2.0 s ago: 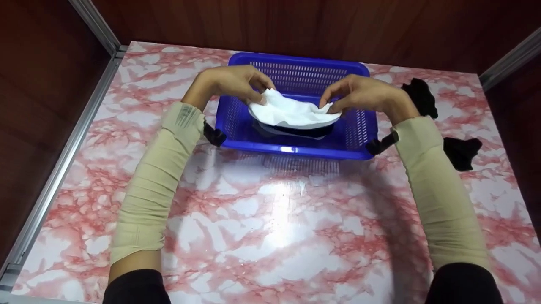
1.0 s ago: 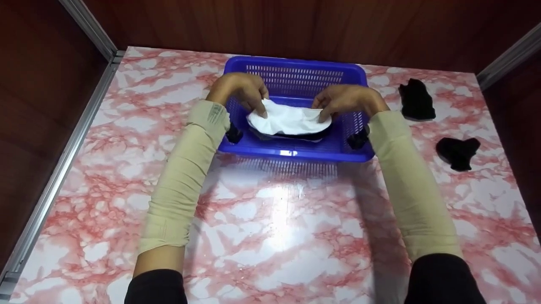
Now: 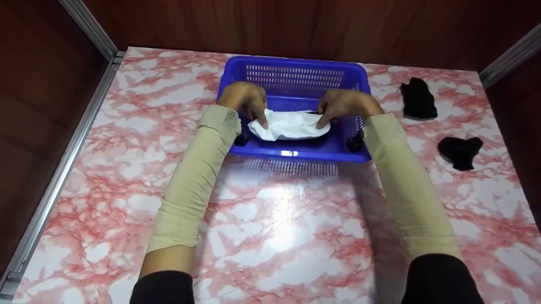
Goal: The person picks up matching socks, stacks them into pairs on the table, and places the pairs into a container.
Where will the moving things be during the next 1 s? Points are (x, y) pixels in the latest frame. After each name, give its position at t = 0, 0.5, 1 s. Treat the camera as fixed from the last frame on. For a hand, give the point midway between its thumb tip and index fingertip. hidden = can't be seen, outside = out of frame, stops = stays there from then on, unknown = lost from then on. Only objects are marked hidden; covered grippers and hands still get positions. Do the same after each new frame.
left hand: (269, 119) (270, 114) (274, 90)
right hand: (323, 122) (323, 115) (333, 98)

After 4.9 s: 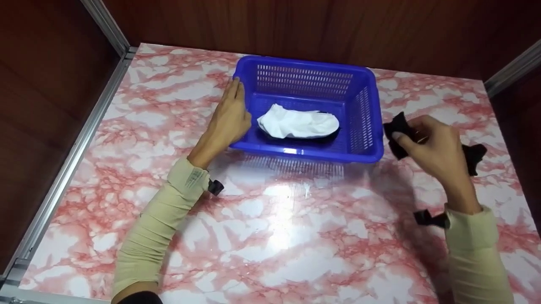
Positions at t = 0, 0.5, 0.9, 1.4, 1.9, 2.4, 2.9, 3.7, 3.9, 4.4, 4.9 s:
black ankle sock: (400, 134) (341, 187) (308, 200) (301, 209) (299, 211) (298, 210) (306, 210) (302, 202) (302, 203) (301, 205) (300, 198)
left hand: (248, 93) (249, 93) (250, 93) (261, 103) (295, 197) (293, 202) (288, 192) (279, 190) (279, 195) (271, 197) (268, 191)
right hand: (403, 129) (346, 181) (315, 195) (313, 194) (304, 191) (316, 200) (328, 192) (334, 195) (335, 196) (331, 201) (329, 193)

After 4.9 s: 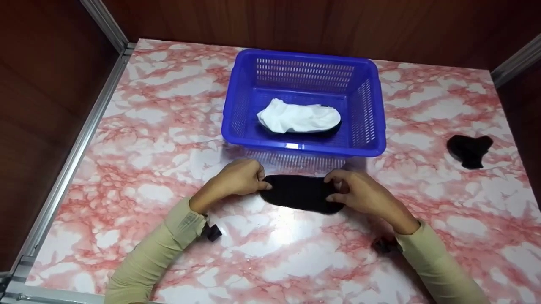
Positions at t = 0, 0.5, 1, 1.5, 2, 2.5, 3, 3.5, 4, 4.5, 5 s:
black ankle sock: (469, 150) (469, 150) (469, 150) (469, 150) (469, 150) (468, 150) (461, 147) (460, 137) (434, 139) (375, 163) (323, 195)
left hand: (269, 187) (271, 176) (277, 152) (265, 104) (260, 84) (250, 79) (243, 82) (243, 82) (243, 82) (242, 82) (249, 77)
right hand: (331, 188) (337, 186) (370, 173) (441, 125) (474, 120) (477, 136) (466, 140) (464, 129) (437, 129) (380, 155) (328, 187)

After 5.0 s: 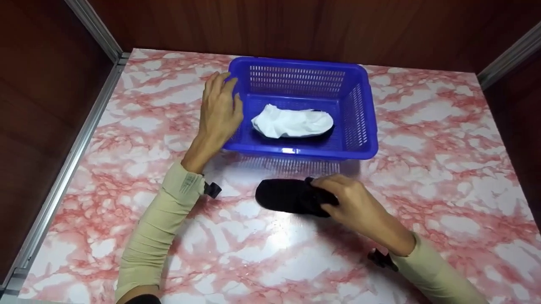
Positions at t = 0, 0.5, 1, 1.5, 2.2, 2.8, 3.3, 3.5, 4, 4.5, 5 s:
black ankle sock: (289, 196) (289, 196) (289, 196) (289, 196) (289, 196) (289, 196) (303, 194) (303, 196) (301, 198) (302, 197) (307, 178)
black ankle sock: (316, 198) (305, 212) (306, 215) (304, 209) (296, 208) (300, 199) (301, 198) (301, 195) (300, 193) (301, 193) (307, 173)
left hand: (242, 84) (294, 162) (293, 205) (285, 201) (265, 204) (266, 187) (277, 182) (278, 180) (275, 183) (277, 181) (278, 165)
right hand: (322, 190) (309, 206) (327, 209) (337, 212) (336, 208) (342, 204) (335, 198) (335, 196) (335, 192) (331, 191) (344, 171)

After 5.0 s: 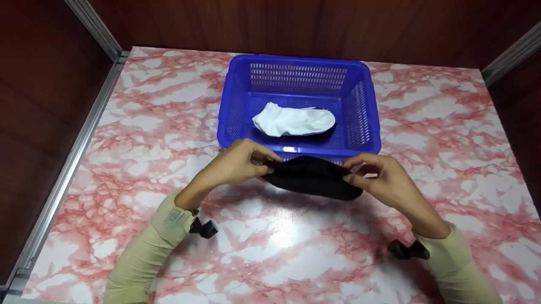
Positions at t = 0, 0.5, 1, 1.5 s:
black ankle sock: (311, 182) (309, 166) (311, 137) (309, 117)
black ankle sock: (309, 173) (307, 158) (308, 130) (306, 110)
left hand: (280, 164) (276, 149) (278, 122) (278, 101)
right hand: (347, 170) (343, 154) (345, 125) (342, 104)

